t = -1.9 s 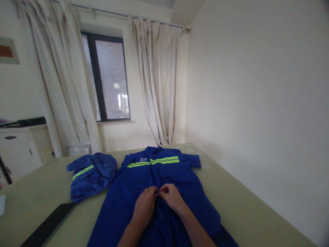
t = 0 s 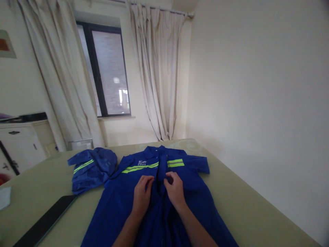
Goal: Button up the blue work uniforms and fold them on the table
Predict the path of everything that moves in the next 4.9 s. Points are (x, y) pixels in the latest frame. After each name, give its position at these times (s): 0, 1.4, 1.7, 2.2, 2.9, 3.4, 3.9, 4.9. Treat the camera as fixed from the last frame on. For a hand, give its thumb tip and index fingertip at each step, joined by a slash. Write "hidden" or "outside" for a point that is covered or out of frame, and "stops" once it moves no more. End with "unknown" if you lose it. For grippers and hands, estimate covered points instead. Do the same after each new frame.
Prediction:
blue work shirt with reflective stripe and white logo: (158, 195) (158, 195) (159, 196) (159, 196) (159, 196) (158, 196) (160, 198) (163, 207)
left hand: (153, 179)/(155, 180) (156, 182)/(156, 182) (157, 185)/(161, 184) (156, 188)/(160, 186) (155, 186)/(159, 188) (156, 187)/(158, 183) (154, 187)/(157, 179) (157, 186)/(158, 186)
right hand: (163, 179)/(163, 177) (161, 186)/(159, 185) (161, 183)/(159, 184) (165, 184)/(160, 183) (161, 187)/(159, 186) (162, 183)/(160, 184) (165, 183)/(159, 183) (161, 179)/(161, 175)

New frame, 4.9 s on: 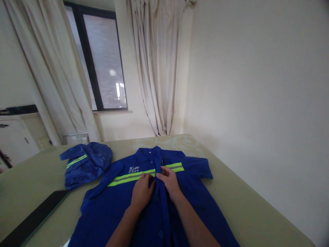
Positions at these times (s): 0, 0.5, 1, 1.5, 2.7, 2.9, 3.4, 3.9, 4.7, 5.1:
blue work shirt with reflective stripe and white logo: (158, 202) (158, 203) (158, 205) (157, 205) (155, 206) (156, 206) (156, 207) (158, 205) (158, 212) (158, 212)
left hand: (153, 182)/(154, 182) (151, 180)/(153, 181) (150, 177)/(151, 177) (152, 179)/(154, 178) (150, 179)/(153, 179) (150, 179)/(153, 179) (152, 178)/(153, 180) (153, 181)/(157, 180) (151, 199)/(156, 197) (150, 178)/(153, 175)
right hand: (157, 174)/(157, 171) (160, 170)/(160, 177) (158, 176)/(159, 175) (158, 175)/(157, 175) (155, 179)/(153, 178) (155, 180)/(154, 180) (156, 180)/(155, 180) (159, 178)/(157, 181) (159, 176)/(158, 173) (161, 176)/(160, 166)

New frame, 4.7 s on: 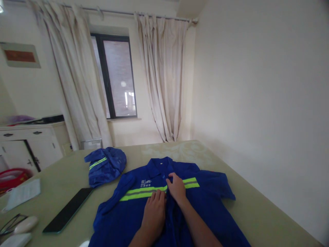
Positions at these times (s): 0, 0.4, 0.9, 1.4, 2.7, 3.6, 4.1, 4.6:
left hand: (162, 200)/(167, 198) (160, 180)/(163, 178) (160, 176)/(161, 176) (160, 177)/(163, 177) (159, 180)/(163, 175) (161, 178)/(162, 176) (163, 182)/(166, 176) (157, 178)/(159, 179)
right hand: (168, 179)/(168, 176) (170, 178)/(169, 170) (166, 177)/(169, 168) (169, 177)/(170, 166) (164, 183)/(159, 176) (165, 181)/(162, 178) (167, 176)/(170, 177) (169, 175)/(168, 177)

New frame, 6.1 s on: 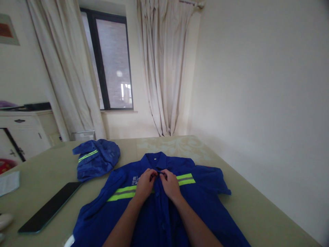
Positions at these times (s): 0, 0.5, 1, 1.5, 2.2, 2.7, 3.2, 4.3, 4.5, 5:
blue work shirt with reflective stripe and white logo: (160, 209) (160, 208) (157, 208) (157, 204) (160, 186) (162, 185) (169, 189) (176, 192) (178, 191) (170, 189)
left hand: (154, 176)/(158, 176) (154, 176)/(157, 176) (148, 169)/(151, 168) (150, 170)/(152, 164) (161, 186)/(164, 176) (155, 172)/(156, 165) (178, 203)/(172, 185) (139, 175)/(140, 166) (153, 191)/(150, 176) (139, 182)/(138, 171)
right hand: (161, 174)/(159, 173) (160, 174)/(158, 173) (153, 186)/(148, 182) (153, 185)/(154, 175) (164, 159)/(166, 153) (173, 180)/(173, 169) (172, 170)/(176, 164) (166, 171)/(170, 164) (175, 165)/(176, 162) (215, 159)/(221, 161)

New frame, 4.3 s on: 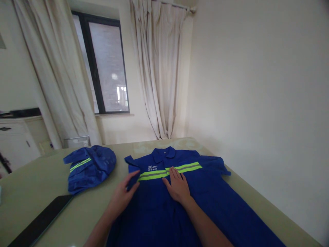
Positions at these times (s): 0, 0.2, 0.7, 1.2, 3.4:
blue work shirt with reflective stripe and white logo: (175, 199) (178, 198) (169, 196) (168, 197) (164, 204)
left hand: (136, 183)/(136, 172) (151, 199)/(148, 183) (136, 191)/(135, 178) (145, 195)/(145, 184) (92, 218)/(97, 206)
right hand: (164, 177)/(168, 169) (174, 169)/(174, 166) (214, 161)/(220, 163) (191, 149)/(190, 149) (233, 183)/(224, 176)

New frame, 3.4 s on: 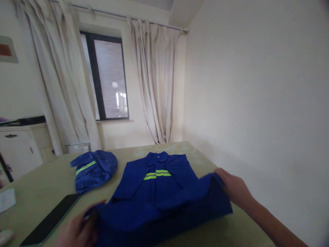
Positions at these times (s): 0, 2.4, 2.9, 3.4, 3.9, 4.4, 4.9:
blue work shirt with reflective stripe and white logo: (160, 198) (171, 187) (174, 182) (171, 186) (163, 187) (164, 187) (168, 188)
left hand: (100, 209)/(103, 200) (169, 220)/(173, 201) (160, 208)/(158, 183) (142, 199)/(152, 180) (135, 196)/(143, 181) (156, 206)/(170, 197) (154, 197)/(159, 189)
right hand: (219, 179)/(212, 173) (171, 171)/(172, 163) (180, 171)/(181, 166) (182, 173)/(182, 168) (178, 176)/(178, 169) (184, 169)/(185, 161) (173, 182)/(172, 175)

